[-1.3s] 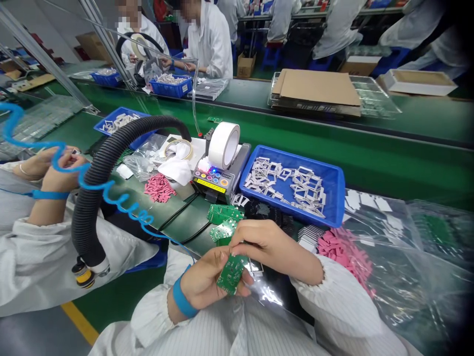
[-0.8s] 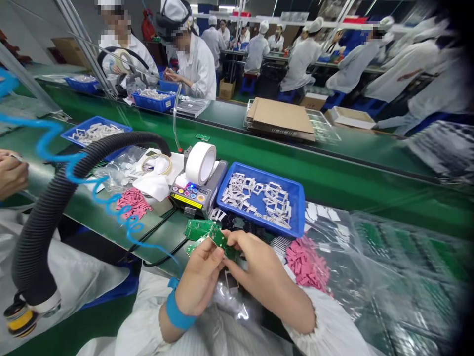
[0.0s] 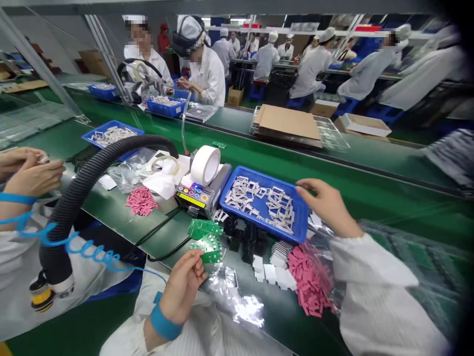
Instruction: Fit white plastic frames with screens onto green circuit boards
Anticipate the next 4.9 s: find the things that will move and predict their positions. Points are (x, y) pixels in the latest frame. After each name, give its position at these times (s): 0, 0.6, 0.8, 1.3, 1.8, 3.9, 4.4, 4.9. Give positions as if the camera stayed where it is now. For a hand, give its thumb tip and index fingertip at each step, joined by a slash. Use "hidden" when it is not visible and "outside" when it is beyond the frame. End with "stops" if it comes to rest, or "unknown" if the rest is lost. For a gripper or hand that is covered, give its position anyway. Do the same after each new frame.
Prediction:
green circuit board: (307, 188) (323, 202) (323, 202) (323, 202) (323, 202) (323, 202) (323, 202) hidden
white plastic frame: (220, 216) (219, 217) (219, 217) (217, 236) (197, 271) hidden hidden (224, 331)
small glass screen: (210, 257) (206, 257) (207, 256) hidden hidden hidden hidden (238, 296)
left hand: (201, 253)/(202, 253) (195, 254)/(195, 255) (195, 255)/(196, 253) (205, 249)/(205, 246) (201, 263)/(208, 253) unknown
right hand: (297, 188)/(295, 185) (213, 224)/(217, 217) (220, 224)/(223, 224) (219, 240)/(222, 236) (205, 270)/(206, 268) unknown

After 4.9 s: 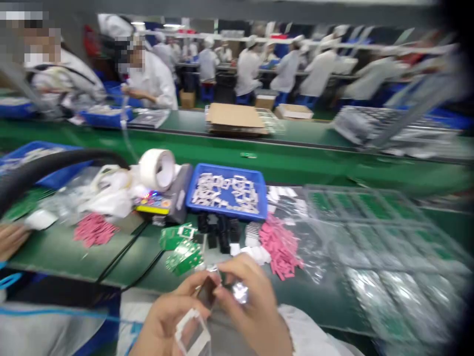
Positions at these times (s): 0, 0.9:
white plastic frame: (193, 333) (170, 343)
small glass screen: (208, 290) (192, 295)
left hand: (192, 330)/(198, 316) outside/(189, 317)
right hand: (218, 289)/(215, 273) (204, 277)/(201, 288)

